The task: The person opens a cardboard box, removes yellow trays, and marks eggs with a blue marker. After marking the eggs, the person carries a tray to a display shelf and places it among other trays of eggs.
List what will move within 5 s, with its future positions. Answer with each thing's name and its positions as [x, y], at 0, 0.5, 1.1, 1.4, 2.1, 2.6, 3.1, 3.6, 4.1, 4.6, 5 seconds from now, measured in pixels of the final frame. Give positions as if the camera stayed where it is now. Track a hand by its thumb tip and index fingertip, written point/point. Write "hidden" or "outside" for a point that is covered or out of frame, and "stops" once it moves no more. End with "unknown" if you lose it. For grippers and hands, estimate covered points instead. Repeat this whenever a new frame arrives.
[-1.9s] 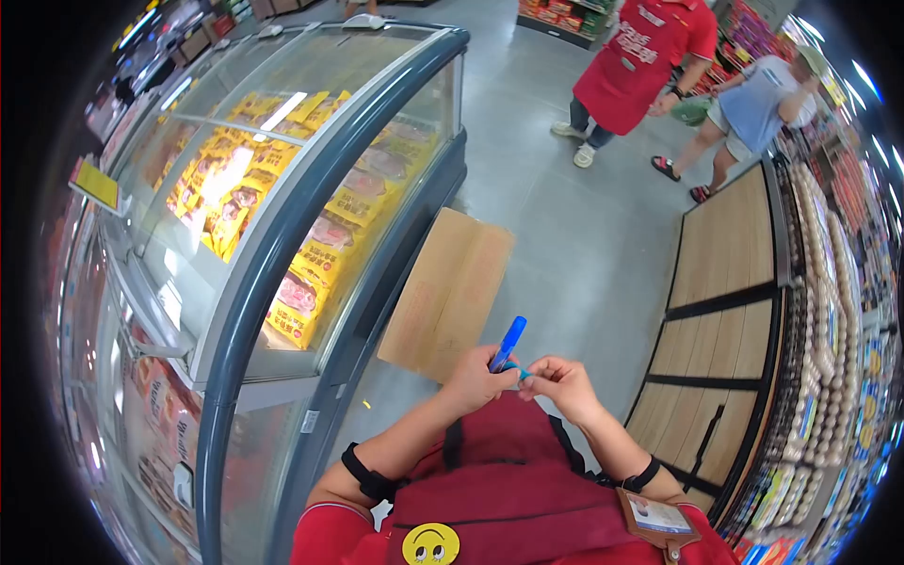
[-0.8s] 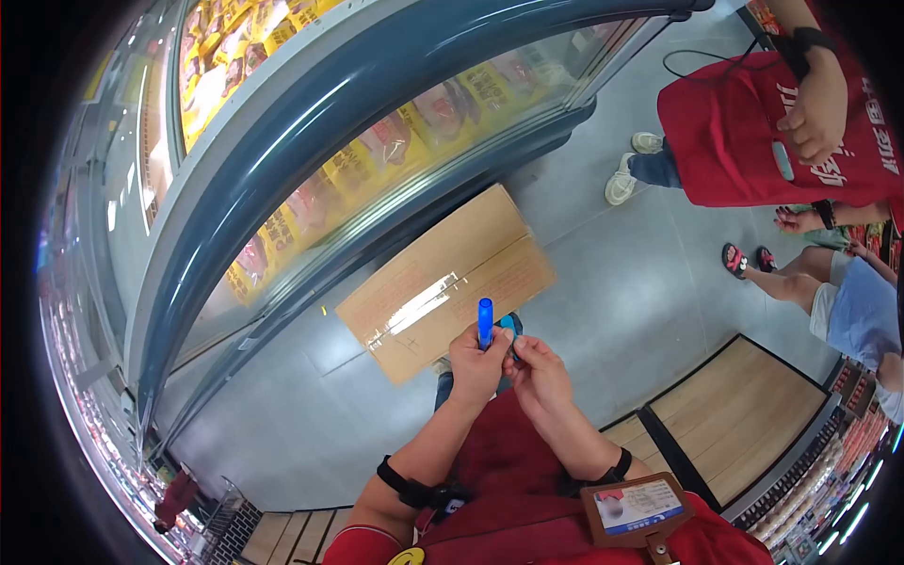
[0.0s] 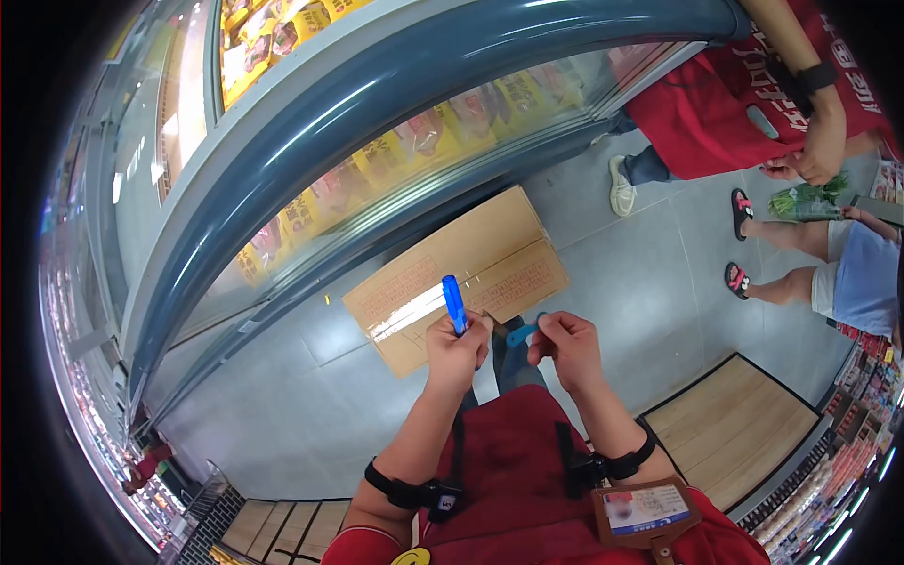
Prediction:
blue marker: [455, 307] [476, 323] [443, 371] [440, 380] [400, 427] [376, 361] [374, 360] [372, 360] [374, 356] [376, 380] [430, 393]
small teal folding knife: [523, 333] [514, 315] [545, 230] [563, 274] [353, 348] [359, 352] [359, 354] [357, 335] [415, 306] [386, 328] [489, 302]
cardboard box: [456, 282] [456, 282] [456, 282] [456, 282] [456, 282] [444, 284] [440, 288] [432, 284] [444, 286] [448, 296] [472, 306]
left hand: [492, 321]/[487, 329] [498, 327]/[499, 336] [459, 374]/[459, 380] [453, 383]/[453, 391] [402, 426]/[397, 423] [378, 364]/[366, 360] [376, 363]/[369, 361] [372, 361]/[373, 359] [373, 350]/[376, 350] [373, 370]/[384, 366] [433, 397]/[427, 388]
right hand: [539, 321]/[534, 331] [518, 327]/[523, 320] [550, 237]/[550, 232] [568, 277]/[567, 276] [359, 349]/[357, 349] [354, 348]/[358, 348] [351, 346]/[352, 347] [365, 342]/[363, 339] [421, 309]/[420, 304] [392, 329]/[393, 328] [490, 305]/[491, 301]

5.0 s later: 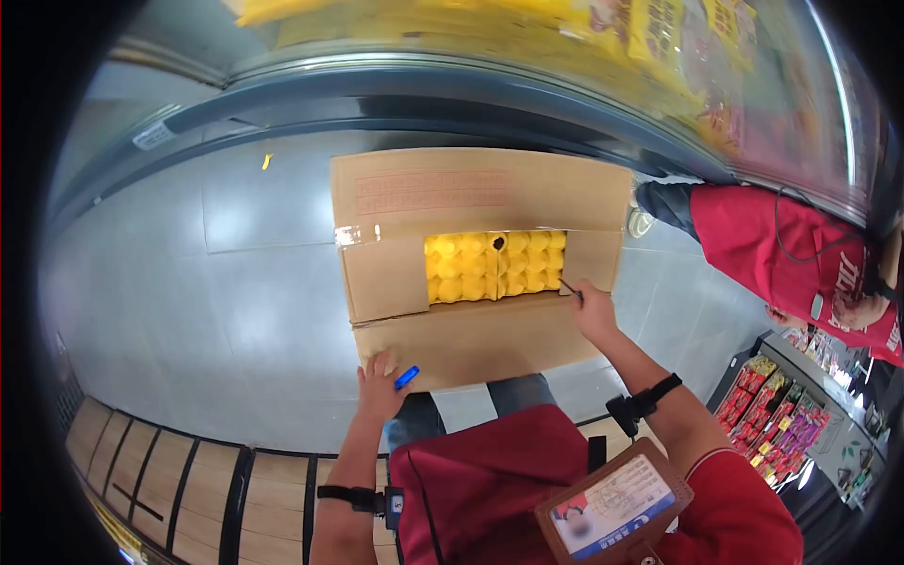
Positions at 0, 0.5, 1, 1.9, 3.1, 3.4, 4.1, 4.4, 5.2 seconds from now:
blue marker: [404, 379] [374, 253] [364, 139] [310, 502] [398, 407] [422, 351] [422, 330] [426, 315] [336, 246]
small teal folding knife: [572, 290] [582, 351] hidden hidden hidden hidden hidden hidden hidden
cardboard box: [487, 268] [485, 265] [515, 238] [515, 290] [515, 290] [496, 270] [495, 294] [498, 290] [491, 286]
left hand: [410, 387]/[398, 369] [378, 230]/[387, 231] [395, 111]/[393, 112] [351, 517]/[343, 492] [398, 426]/[386, 418] [412, 356]/[411, 318] [413, 315]/[425, 297] [417, 301]/[415, 298] [344, 249]/[335, 249]
right hand: [573, 294]/[576, 289] [586, 356]/[585, 349] [600, 372]/[598, 371] outside [580, 399]/[595, 363] [585, 295]/[606, 284] [543, 329]/[549, 320] [547, 326]/[552, 323] [610, 287]/[636, 285]

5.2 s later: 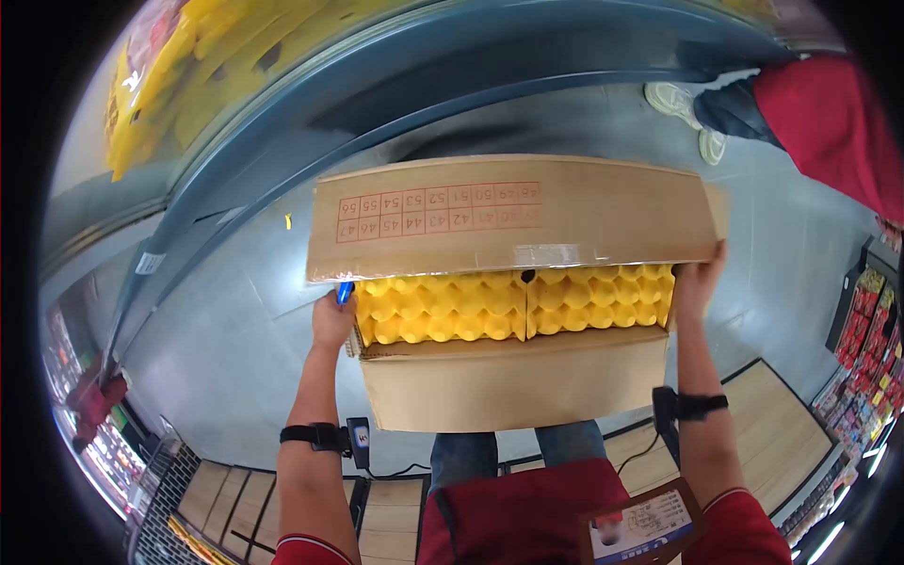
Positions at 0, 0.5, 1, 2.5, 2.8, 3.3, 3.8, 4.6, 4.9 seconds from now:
blue marker: [345, 294] [357, 334] [379, 323] outside outside hidden [277, 564] [317, 558] outside
cardboard box: [518, 294] [495, 282] [517, 277] stops
empty yellow egg tray: [441, 302] [441, 302] [426, 282] outside outside hidden hidden hidden hidden
empty yellow egg tray: [599, 295] [599, 295] [587, 239] outside outside hidden hidden hidden hidden
left hand: [352, 296]/[346, 297] [366, 338]/[360, 346] [387, 326]/[358, 319] outside outside unknown
right hand: [688, 245]/[721, 233] [525, 144]/[547, 137] [632, 232]/[656, 225] outside outside outside outside outside [492, 548]/[506, 530]

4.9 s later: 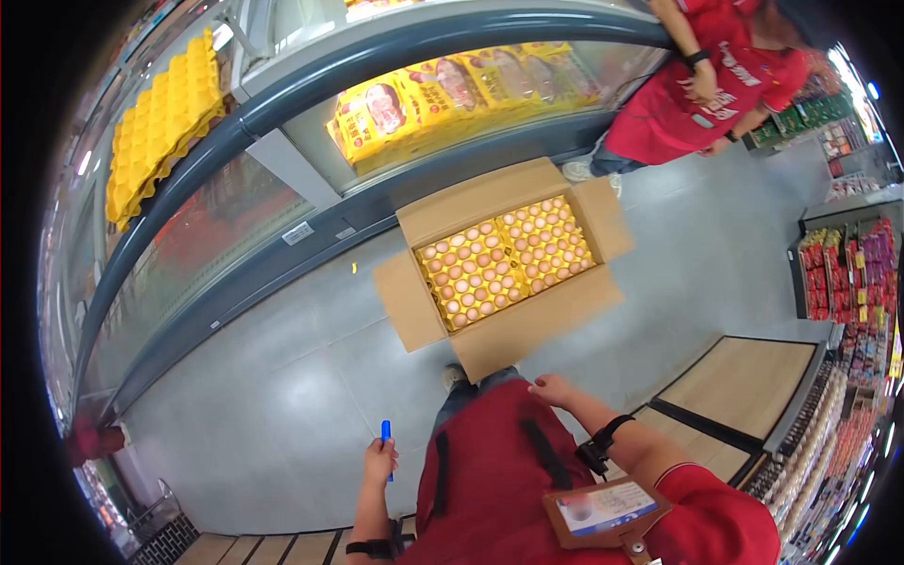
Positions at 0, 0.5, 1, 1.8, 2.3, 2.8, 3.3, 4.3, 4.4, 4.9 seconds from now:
blue marker: [387, 448] [433, 321] [433, 305] [474, 319] stops
left hand: [391, 439]/[393, 448] [437, 323]/[434, 323] [437, 307]/[433, 306] [469, 321]/[469, 313] stops
right hand: [529, 389]/[535, 383] [519, 300]/[516, 306] [505, 316]/[501, 318] [496, 310]/[495, 310] [498, 312]/[497, 311] [500, 312]/[499, 308] [502, 312]/[501, 308] [501, 313]/[498, 308] [500, 314]/[497, 311] [501, 251]/[501, 241]

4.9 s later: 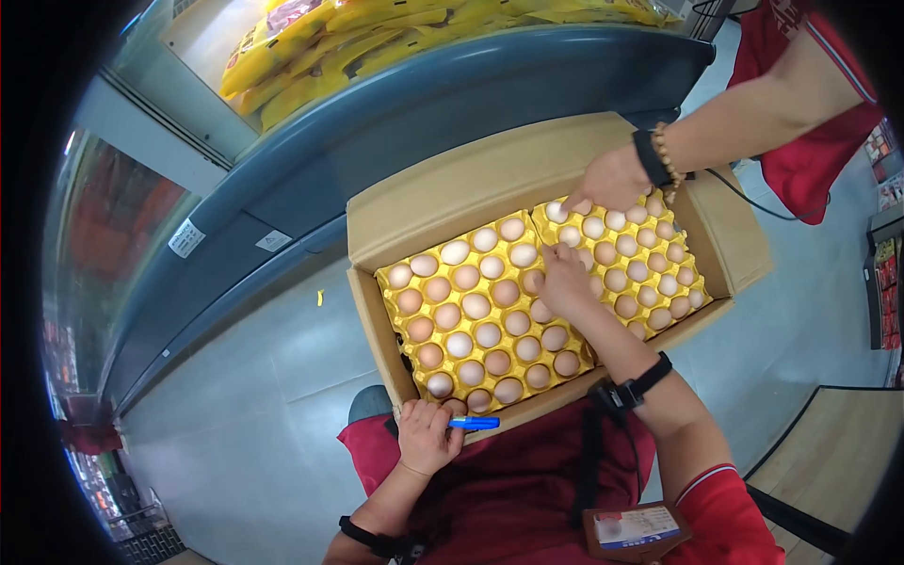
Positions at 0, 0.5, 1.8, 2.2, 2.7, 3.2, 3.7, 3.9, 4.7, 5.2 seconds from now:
blue marker: [470, 422] [468, 425] [468, 426] [463, 425] [513, 418] [514, 429] [508, 389] [576, 311] [586, 281] [604, 271]
yellow tray filled with eggs: [629, 264] [629, 264] [629, 264] [629, 264] [629, 264] [629, 264] [629, 264] [615, 260] [626, 259] [644, 238]
left hand: [459, 420]/[451, 416] [458, 421]/[448, 418] [453, 421]/[447, 417] [452, 422]/[444, 417] [477, 446]/[471, 427] [507, 449]/[501, 436] [538, 392]/[534, 384] [597, 303]/[589, 309] [601, 272]/[602, 276] [625, 267]/[623, 273]
right hand: [541, 274]/[541, 252] [537, 269]/[535, 242] [523, 249]/[527, 246] [502, 407]/[492, 392] [535, 404]/[529, 405] [526, 441]/[522, 421] [665, 294]/[677, 270] [675, 247]/[692, 230] [681, 232]/[691, 228] [714, 212]/[717, 204]

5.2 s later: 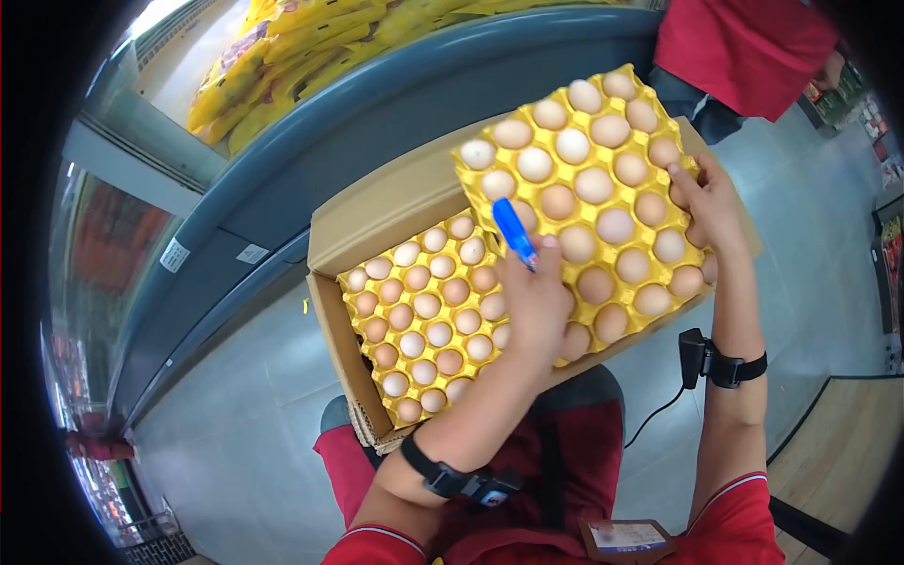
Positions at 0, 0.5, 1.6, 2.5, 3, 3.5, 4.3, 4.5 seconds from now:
blue marker: [523, 247] [315, 402] [324, 435] [549, 259] [507, 292] [388, 343] [399, 426] [415, 431]
yellow tray filled with eggs: [590, 212] [420, 341] [423, 359] [591, 234] [594, 249] stops
left hand: [548, 240]/[548, 247] [328, 385]/[333, 380] [341, 418]/[343, 408] [571, 268]/[571, 273] [533, 290]/[525, 280] [381, 338]/[381, 375] [365, 411]/[373, 405] [388, 430]/[395, 417]
right hand: [669, 168]/[678, 162] [466, 323]/[494, 280] [459, 347]/[491, 292] [647, 200]/[666, 205] [728, 294]/[773, 266] unknown

